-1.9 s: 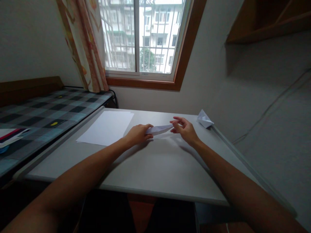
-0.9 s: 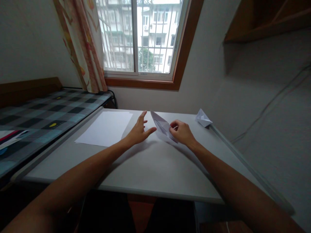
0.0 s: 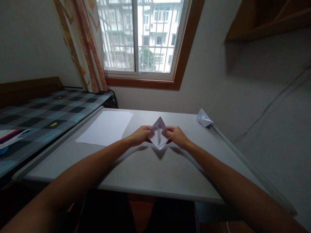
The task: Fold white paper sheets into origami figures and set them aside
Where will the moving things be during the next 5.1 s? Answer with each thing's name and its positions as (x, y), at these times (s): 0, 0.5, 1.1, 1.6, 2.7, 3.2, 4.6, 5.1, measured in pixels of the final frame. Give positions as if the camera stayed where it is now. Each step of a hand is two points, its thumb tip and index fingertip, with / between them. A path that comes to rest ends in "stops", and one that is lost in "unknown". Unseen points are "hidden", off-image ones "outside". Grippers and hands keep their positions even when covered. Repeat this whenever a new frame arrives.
white origami paper boat: (159, 133) (157, 137) (155, 131) (156, 125) (190, 116) (189, 116) (192, 115) (192, 115)
left hand: (155, 135)/(159, 133) (154, 129)/(152, 135) (151, 132)/(153, 126) (151, 124)/(146, 121) (151, 128)/(150, 131) (132, 124)/(129, 122) (132, 126)/(129, 124) (129, 124)/(126, 122)
right hand: (161, 132)/(160, 132) (161, 137)/(160, 136) (165, 125)/(167, 124) (166, 132)/(164, 133) (192, 121)/(194, 117) stops

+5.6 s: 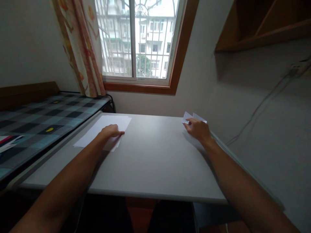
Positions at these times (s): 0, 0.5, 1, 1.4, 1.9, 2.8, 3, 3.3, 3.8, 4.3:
white paper sheet: (103, 129) (102, 129) (102, 130) (104, 131) (138, 135) (156, 137) (156, 137) (156, 135) (162, 124) (153, 133)
left hand: (124, 133)/(118, 132) (121, 132)/(116, 129) (120, 132)/(115, 130) (116, 123)/(112, 124) (150, 130)/(146, 126) (142, 129)/(141, 128) (141, 128)/(140, 128) (141, 127)/(139, 127) (141, 131)/(140, 130) (137, 120)/(138, 124)
right hand: (184, 124)/(185, 121) (173, 131)/(172, 127) (170, 133)/(169, 131) (167, 131)/(166, 129) (162, 125)/(158, 130) (170, 130)/(171, 129) (171, 130)/(172, 129) (171, 128)/(173, 128) (178, 123)/(178, 120) (169, 135)/(162, 131)

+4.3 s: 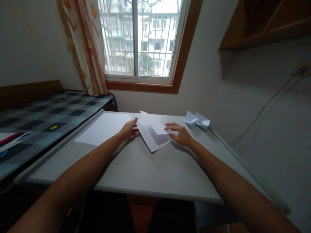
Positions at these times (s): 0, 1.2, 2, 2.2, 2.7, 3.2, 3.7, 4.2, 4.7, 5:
white paper sheet: (155, 131) (161, 146) (163, 142) (164, 142) (166, 143) (164, 142) (158, 140) stops
left hand: (138, 118)/(140, 122) (150, 133)/(151, 129) (153, 127)/(151, 130) (154, 127)/(151, 131) (155, 129)/(151, 132) (154, 128)/(153, 127) (149, 123)/(147, 116) stops
right hand: (171, 134)/(164, 130) (166, 128)/(164, 132) (172, 122)/(170, 121) (175, 120)/(173, 124) (178, 119)/(177, 124) (176, 121)/(175, 124) (174, 121)/(174, 125) (174, 121)/(175, 124) stops

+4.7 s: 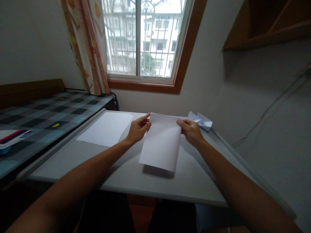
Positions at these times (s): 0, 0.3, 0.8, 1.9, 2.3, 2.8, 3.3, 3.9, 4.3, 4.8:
white paper sheet: (162, 141) (161, 141) (160, 141) (159, 141) (159, 140) (160, 138) (163, 133) (163, 129) (160, 128) (164, 126)
left hand: (152, 124)/(151, 113) (151, 123)/(150, 114) (151, 121)/(149, 114) (151, 122)/(149, 115) (151, 121)/(148, 114) (149, 120)/(146, 113) (154, 125)/(151, 121) (151, 123)/(150, 118) (149, 121)/(147, 117) (151, 125)/(150, 118)
right hand: (177, 121)/(180, 125) (177, 121)/(180, 125) (177, 121)/(179, 125) (178, 121)/(178, 124) (178, 120)/(176, 124) (173, 125)/(173, 130) (177, 122)/(176, 125) (179, 120)/(178, 124) (173, 123)/(173, 127) (176, 122)/(175, 126)

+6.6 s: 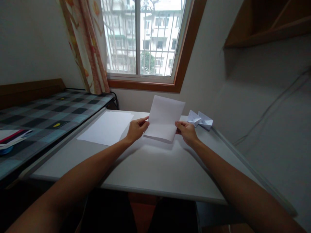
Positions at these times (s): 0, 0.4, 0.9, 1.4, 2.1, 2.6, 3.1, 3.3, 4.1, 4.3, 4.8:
white paper sheet: (164, 118) (162, 117) (166, 115) (163, 113) (162, 113) (160, 112) (164, 107) (164, 108) (165, 108) (162, 109) (158, 111)
left hand: (150, 123)/(149, 117) (148, 120)/(147, 115) (151, 126)/(149, 116) (148, 121)/(146, 114) (148, 120)/(145, 113) (146, 119)/(144, 113) (148, 119)/(146, 112) (148, 119)/(147, 116) (148, 121)/(149, 118) (149, 121)/(148, 121) (151, 123)/(152, 124)
right hand: (175, 121)/(175, 125) (171, 124)/(171, 129) (174, 123)/(174, 127) (172, 122)/(170, 128) (171, 125)/(171, 132) (170, 126)/(171, 132) (171, 125)/(173, 130) (171, 125)/(174, 130) (172, 125)/(175, 129) (171, 126)/(174, 131) (171, 129)/(170, 134)

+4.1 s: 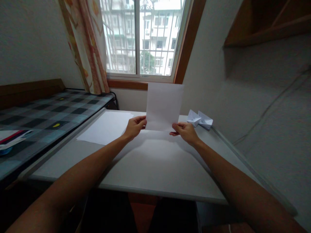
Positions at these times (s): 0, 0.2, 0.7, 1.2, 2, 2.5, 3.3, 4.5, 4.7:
white paper sheet: (165, 107) (162, 109) (158, 111) (156, 110) (160, 144) (162, 153) (170, 154) (159, 144) (159, 142)
left hand: (148, 120)/(149, 118) (149, 121)/(148, 121) (151, 123)/(152, 124) (152, 123)/(152, 124) (155, 128)/(159, 118) (156, 138)/(155, 139) (158, 137)/(157, 139) (145, 128)/(143, 130) (144, 125)/(141, 129)
right hand: (172, 125)/(175, 129) (171, 125)/(175, 130) (171, 128)/(170, 133) (170, 128)/(170, 132) (173, 135)/(170, 136) (172, 138)/(169, 141) (163, 137)/(161, 139) (177, 132)/(178, 136) (177, 133)/(179, 137)

